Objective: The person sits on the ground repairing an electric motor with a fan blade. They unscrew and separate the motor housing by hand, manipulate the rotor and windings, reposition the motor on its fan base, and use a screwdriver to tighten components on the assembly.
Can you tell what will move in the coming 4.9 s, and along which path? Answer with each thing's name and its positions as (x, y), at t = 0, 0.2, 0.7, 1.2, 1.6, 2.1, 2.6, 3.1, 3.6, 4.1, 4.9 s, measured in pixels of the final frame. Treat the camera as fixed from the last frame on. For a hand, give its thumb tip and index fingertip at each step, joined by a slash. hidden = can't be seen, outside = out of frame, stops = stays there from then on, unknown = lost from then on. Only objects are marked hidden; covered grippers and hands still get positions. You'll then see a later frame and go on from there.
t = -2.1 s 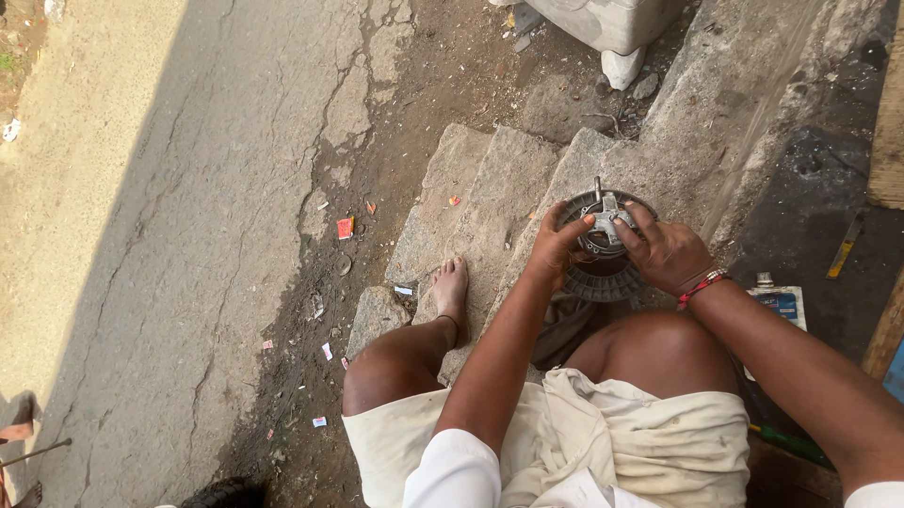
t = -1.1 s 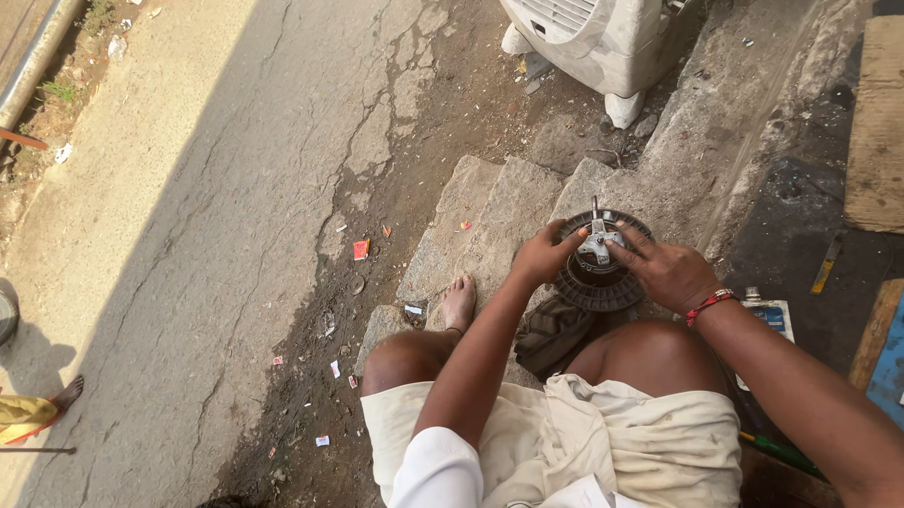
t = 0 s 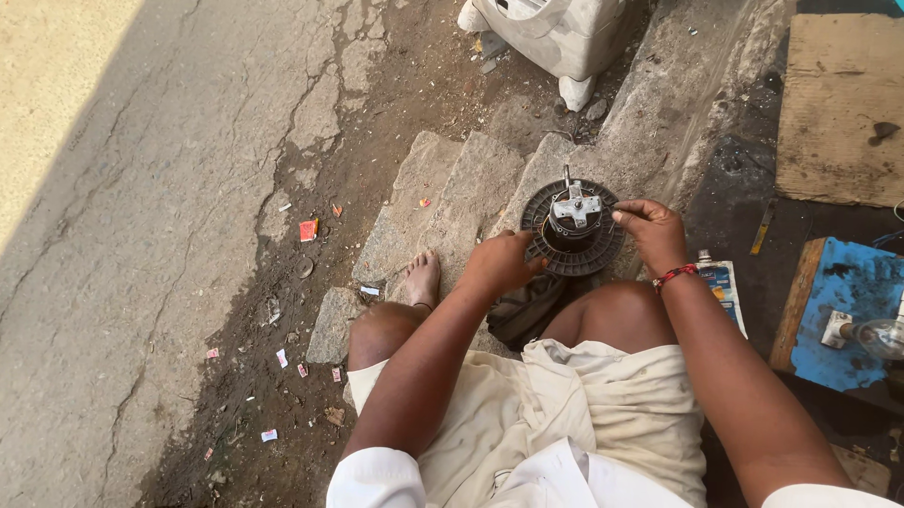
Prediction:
left hand: (545, 264)/(529, 241) (542, 267)/(522, 247) (540, 269)/(519, 248) (540, 269)/(519, 246) (540, 268)/(522, 244) (539, 264)/(522, 242) (536, 264)/(519, 242) (534, 265)/(518, 241) (541, 260)/(525, 236) (550, 255)/(537, 220) (568, 239)/(569, 200)
right hand: (612, 212)/(614, 203) (610, 210)/(610, 200) (609, 214)/(610, 203) (607, 215)/(607, 206) (605, 219)/(602, 211) (604, 219)/(604, 209) (597, 217)/(600, 209) (597, 214)/(603, 209) (596, 213)/(601, 208) (595, 219)/(600, 212) (600, 221)/(600, 215)

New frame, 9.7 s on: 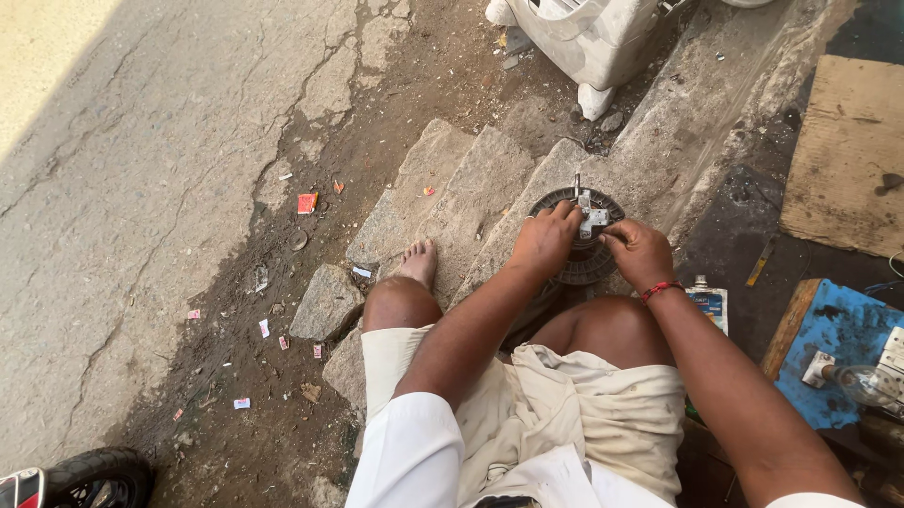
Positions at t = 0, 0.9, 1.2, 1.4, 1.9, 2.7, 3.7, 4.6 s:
left hand: (566, 236)/(576, 211) (563, 238)/(574, 215) (563, 237)/(572, 215) (562, 238)/(571, 210) (563, 238)/(573, 210) (561, 242)/(573, 213) (573, 253)/(574, 222) (584, 255)/(584, 204)

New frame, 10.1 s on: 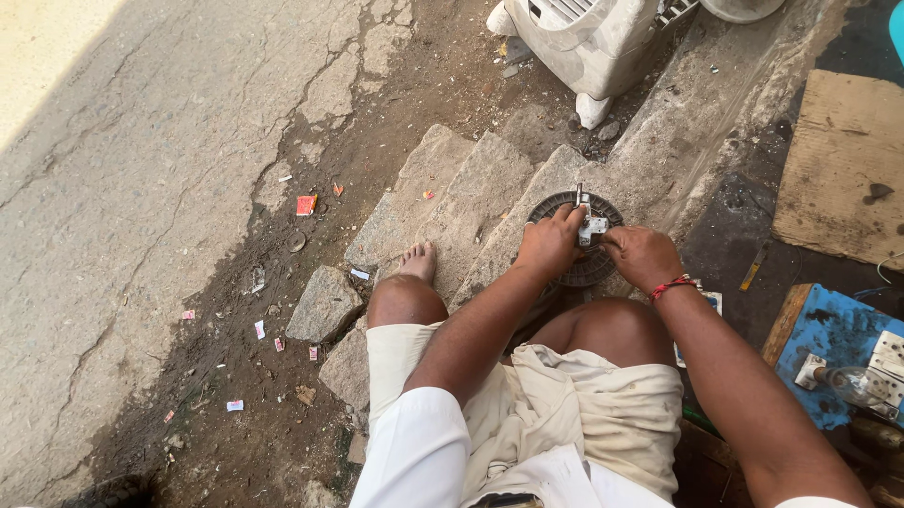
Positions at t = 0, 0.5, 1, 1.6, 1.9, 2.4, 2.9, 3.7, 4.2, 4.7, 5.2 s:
metal electric fan motor with shaft: (586, 230) (586, 229) (586, 230) (587, 229) (586, 231) (587, 231) (587, 231) (587, 235) (585, 233) (579, 219) (543, 192)
left hand: (577, 256)/(581, 206) (577, 255)/(579, 207) (578, 256)/(580, 207) (576, 254)/(579, 208) (575, 256)/(579, 208) (576, 256)/(579, 208) (586, 262)/(580, 209) (588, 264)/(578, 192) (583, 259)/(577, 184) (588, 245)/(563, 171) (550, 215)/(487, 150)
right hand: (601, 245)/(603, 240) (596, 245)/(608, 244) (601, 246)/(612, 245) (604, 252)/(603, 239) (605, 245)/(605, 244) (604, 248)/(604, 244) (602, 244)/(609, 234) (600, 246)/(595, 237) (599, 246)/(594, 237) (603, 238)/(601, 222) (595, 223)/(589, 196)

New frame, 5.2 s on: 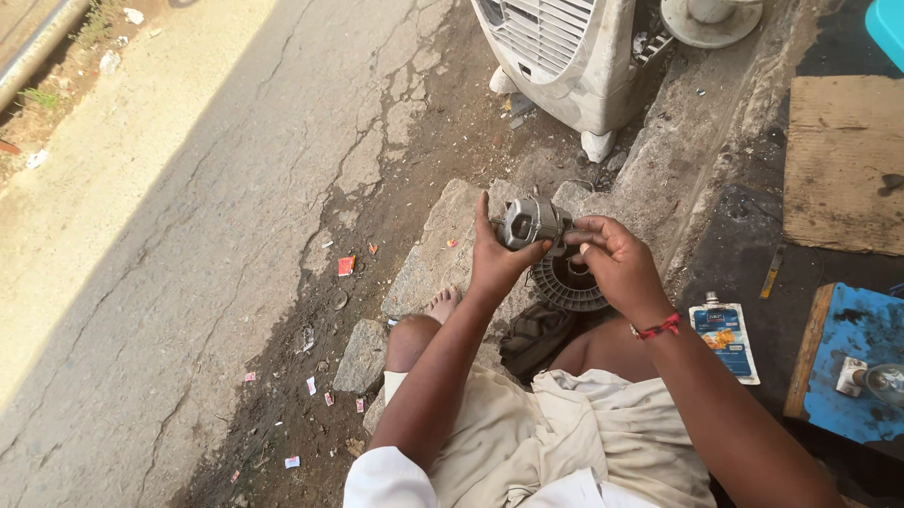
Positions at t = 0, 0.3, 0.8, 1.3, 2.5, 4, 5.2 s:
metal electric fan motor with shaft: (535, 227) (526, 258) (548, 299) (556, 328) (564, 307) (579, 261) (582, 266)
left hand: (544, 247)/(482, 197) (511, 269)/(504, 228) (510, 308)/(549, 289) (511, 331)/(567, 304) (521, 319)/(559, 297) (585, 284)/(554, 233) (555, 307)/(534, 277)
right hand: (586, 249)/(577, 225) (631, 319)/(631, 302) (575, 351)/(615, 283) (559, 384)/(586, 315) (582, 369)/(607, 299) (619, 343)/(628, 318) (752, 449)/(752, 433)

